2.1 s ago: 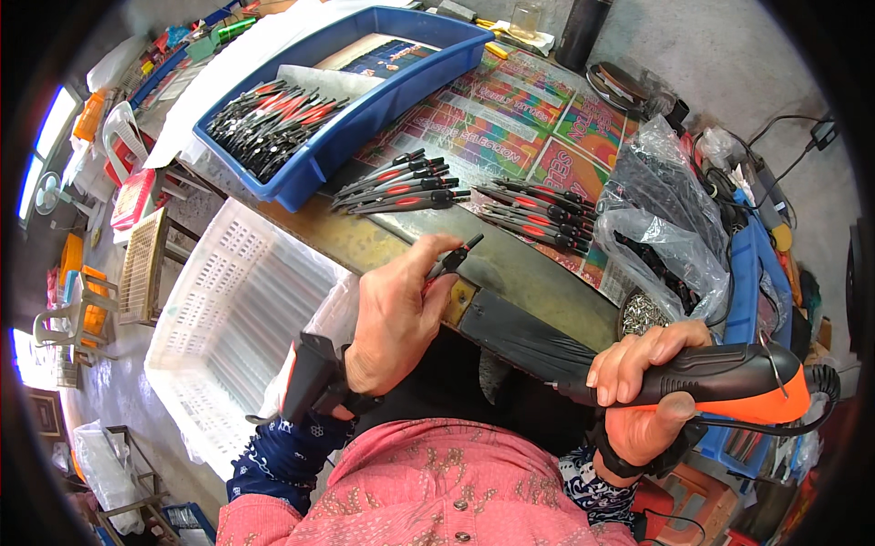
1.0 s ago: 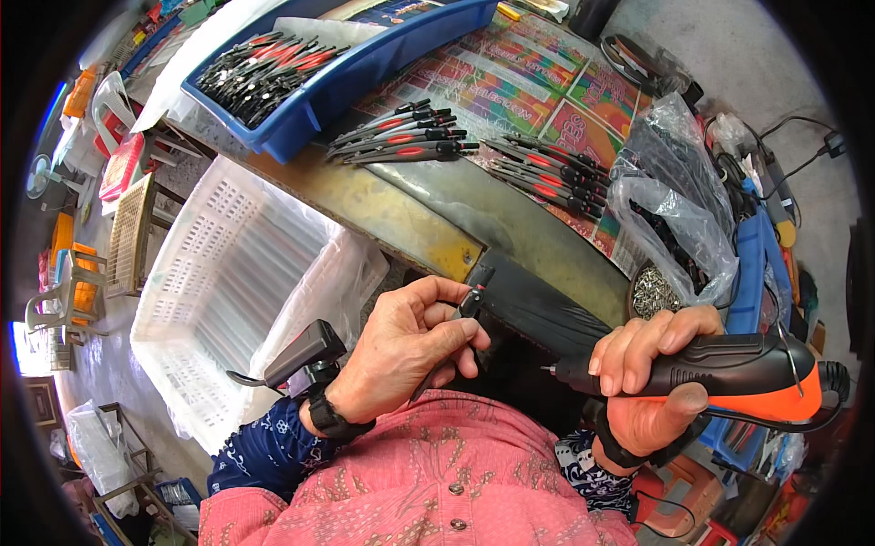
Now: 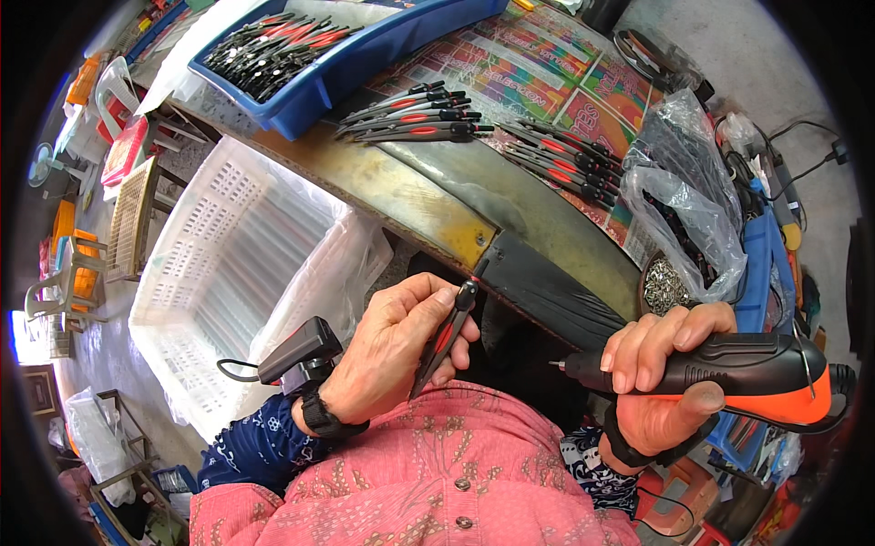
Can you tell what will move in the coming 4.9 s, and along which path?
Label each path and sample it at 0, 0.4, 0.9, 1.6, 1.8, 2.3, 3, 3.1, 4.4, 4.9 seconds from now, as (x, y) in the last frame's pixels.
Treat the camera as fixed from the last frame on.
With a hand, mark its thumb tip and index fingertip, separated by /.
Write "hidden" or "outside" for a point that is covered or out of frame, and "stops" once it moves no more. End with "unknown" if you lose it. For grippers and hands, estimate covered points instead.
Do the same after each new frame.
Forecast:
black and orange electric screwdriver: (719, 373) (716, 369) (695, 376) (666, 374) (659, 373) (650, 372) (648, 367) (647, 367) (731, 369) (745, 365)
grey and red drawing compass: (447, 334) (446, 332) (441, 338) (435, 349) (434, 352) (430, 358) (428, 364) (428, 364) (435, 153) (428, 145)
left hand: (449, 291)/(464, 309) (453, 295)/(466, 303) (444, 306)/(449, 338) (443, 320)/(445, 346) (443, 320)/(442, 346) (434, 324)/(440, 347) (438, 332)/(442, 348) (438, 332)/(442, 349) (439, 156)/(449, 142) (529, 177)/(546, 163)
right hand: (714, 409)/(689, 323) (711, 404)/(686, 323) (687, 418)/(668, 330) (630, 419)/(633, 331) (621, 419)/(625, 330) (605, 423)/(618, 330) (599, 408)/(613, 327) (599, 407)/(612, 326) (689, 398)/(684, 324) (717, 392)/(695, 322)

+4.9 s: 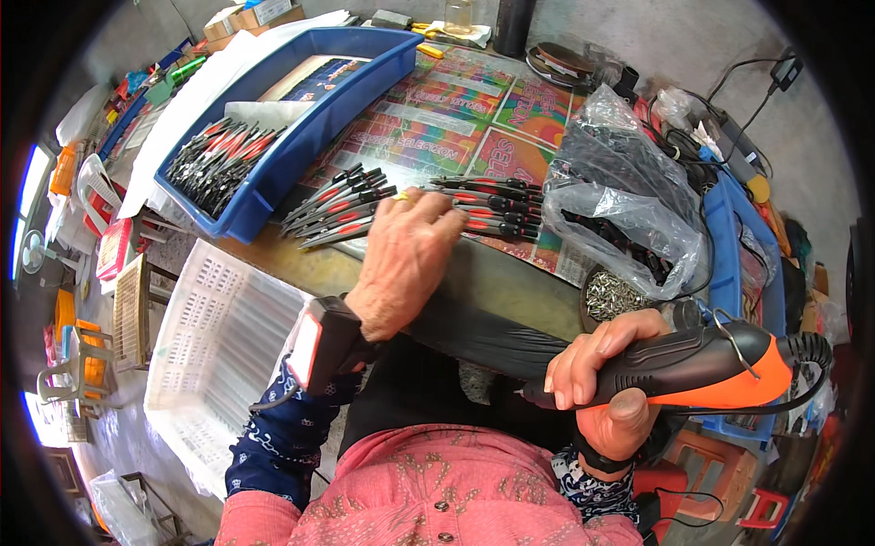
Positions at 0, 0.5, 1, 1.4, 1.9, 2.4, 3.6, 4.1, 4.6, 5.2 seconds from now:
black and orange electric screwdriver: (673, 369) (687, 368) (687, 381) (667, 417) (640, 438) (624, 411) (601, 390) (599, 412) (594, 405) (581, 404)
grey and red drawing compass: (481, 228) (480, 235) (481, 239) (450, 367) (463, 400) (472, 387) stops
left hand: (448, 233)/(460, 216) (488, 238)/(489, 232) (490, 250)/(492, 229) (471, 369)/(465, 353) (478, 377)/(480, 371) (487, 373)/(487, 374) stops
right hand: (628, 408)/(612, 336) (639, 407)/(630, 335) (646, 422)/(646, 330) (610, 466)/(647, 350) (582, 524)/(611, 378) (628, 509)/(591, 354) (589, 502)/(565, 356) (598, 522)/(559, 350) (597, 525)/(556, 360) (572, 517)/(549, 350)

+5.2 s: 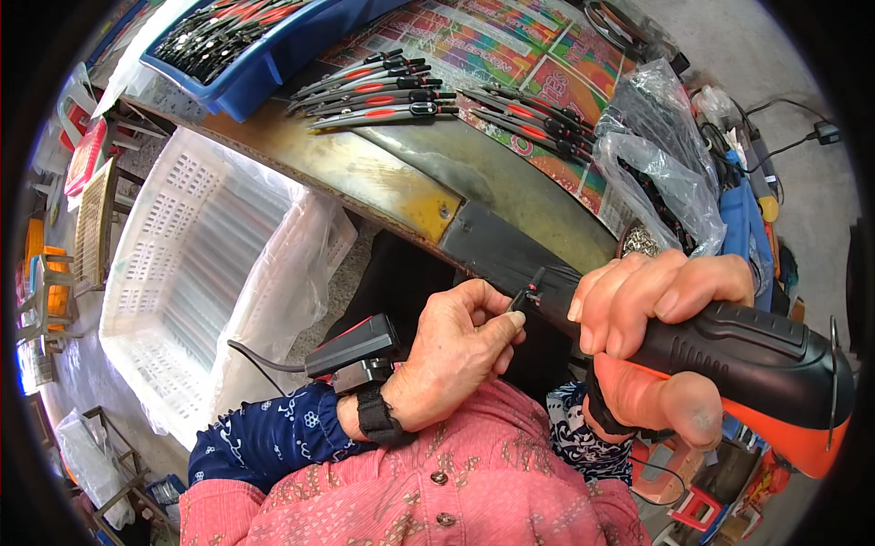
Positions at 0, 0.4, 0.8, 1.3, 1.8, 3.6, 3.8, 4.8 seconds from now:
black and orange electric screwdriver: (714, 358) (706, 325) (705, 317) (728, 380) (735, 396) (689, 374) (687, 372) (733, 370)
grey and red drawing compass: (505, 322) (503, 320) (504, 321) (503, 328) (499, 333) (403, 342) (401, 341) (381, 134)
left hand: (522, 312)/(515, 317) (521, 314)/(512, 322) (520, 318)/(512, 325) (522, 313)/(513, 318) (515, 314)/(511, 315) (418, 316)/(420, 310) (415, 316)/(418, 310) (398, 148)/(402, 124)
right hand: (689, 482)/(673, 294) (681, 445)/(648, 274) (693, 432)/(649, 261) (707, 490)/(691, 305) (715, 500)/(715, 341) (697, 457)/(673, 319) (696, 455)/(669, 318) (680, 423)/(681, 319)

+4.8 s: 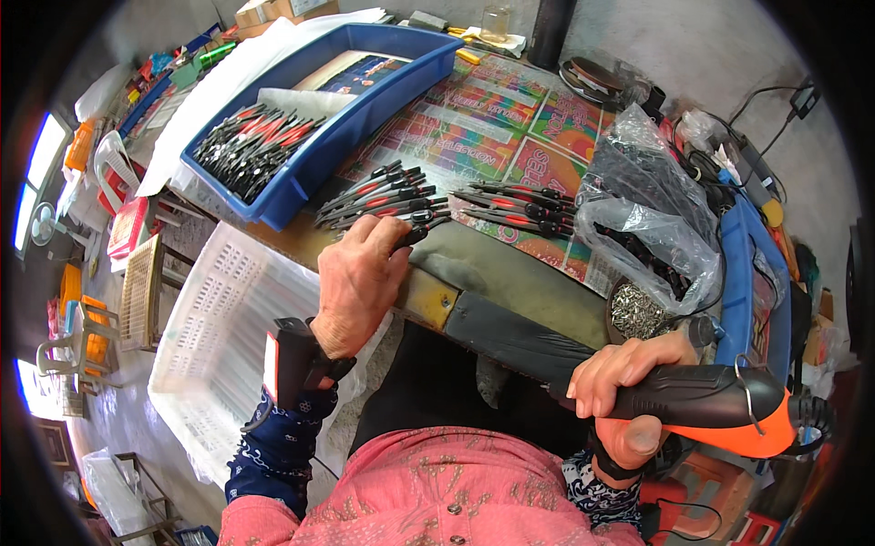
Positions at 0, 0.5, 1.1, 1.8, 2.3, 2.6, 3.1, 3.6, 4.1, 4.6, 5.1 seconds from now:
black and orange electric screwdriver: (690, 401) (706, 388) (713, 376) (712, 408) (684, 431) (667, 416) (661, 407) (654, 403) (633, 388) (654, 389) (647, 401)
grey and red drawing compass: (515, 221) (515, 221) (519, 224) (505, 281) (493, 387) (501, 385) stops
left hand: (405, 251)/(405, 232) (445, 226)/(455, 214) (516, 214)/(529, 201) (513, 301)/(512, 278) (506, 380)/(508, 377) (513, 375)/(512, 377) stops
right hand: (630, 455)/(639, 365) (644, 443)/(654, 359) (681, 422)/(664, 354) (688, 462)/(670, 371) (653, 508)/(654, 372) (647, 501)/(637, 360) (654, 502)/(633, 365) (644, 504)/(629, 365) (623, 490)/(609, 358) (651, 490)/(615, 348) (645, 508)/(613, 354)

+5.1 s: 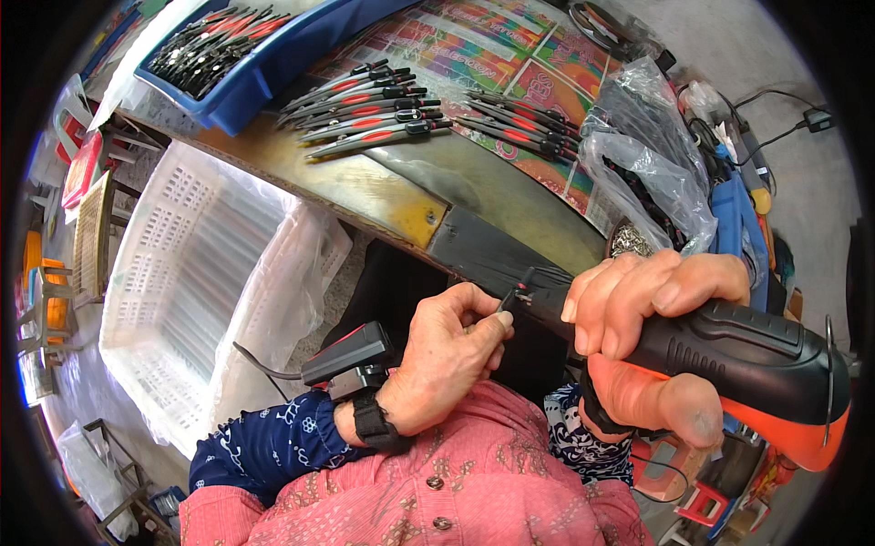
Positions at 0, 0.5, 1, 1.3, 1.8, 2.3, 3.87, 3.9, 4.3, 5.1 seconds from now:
black and orange electric screwdriver: (714, 355) (702, 329) (689, 305) (688, 301) (686, 307) (688, 291) (530, 341) (529, 336) (516, 332) (544, 326)
grey and red drawing compass: (494, 322) (493, 322) (493, 321) (493, 322) (493, 322) (493, 322) (456, 312) (455, 311) (445, 315) (403, 273)
left hand: (512, 312)/(506, 319) (508, 318)/(503, 323) (505, 319)/(501, 327) (505, 319)/(501, 327) (505, 318)/(498, 329) (505, 319)/(499, 330) (452, 315)/(453, 277) (452, 318)/(453, 277) (445, 330)/(445, 285) (408, 285)/(411, 252)
right hand: (701, 480)/(675, 295) (702, 459)/(657, 275) (671, 453)/(633, 270) (665, 436)/(630, 256) (660, 419)/(634, 260) (666, 407)/(622, 245) (459, 361)/(466, 328) (459, 360)/(464, 330) (451, 364)/(455, 334) (470, 360)/(489, 341)

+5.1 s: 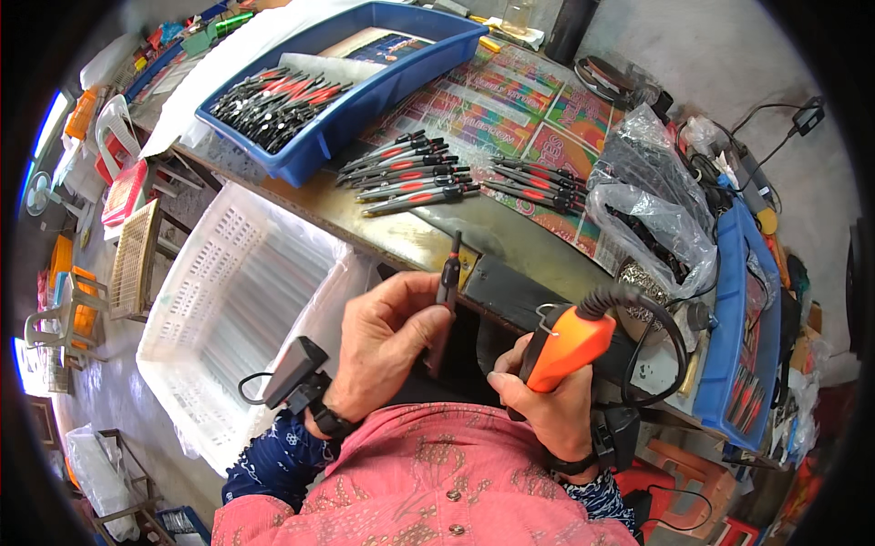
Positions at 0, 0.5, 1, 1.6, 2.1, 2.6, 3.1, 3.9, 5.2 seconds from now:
black and orange electric screwdriver: (558, 349) (629, 349) (668, 341) (679, 337) (705, 349) (715, 373) (692, 353) (681, 339) (681, 345)
grey and red drawing compass: (444, 303) (419, 215) (424, 211) (430, 207) stops
grey and red drawing compass: (533, 195) (533, 195) (533, 195) (531, 208) (551, 223) (507, 355) (511, 352) stops
left hand: (446, 316)/(449, 291) (421, 221)/(445, 199) (468, 200)/(486, 183) (533, 216)/(539, 202) (549, 234)/(561, 213) (520, 352)/(518, 348) (523, 340)/(525, 347) stops
right hand: (497, 380)/(512, 364) (555, 372)/(578, 342) (586, 361)/(611, 333) (603, 352)/(626, 326) (624, 358)/(646, 325) (690, 401)/(675, 310) (680, 432)/(651, 298) (665, 414)/(639, 300) (680, 427)/(641, 291)

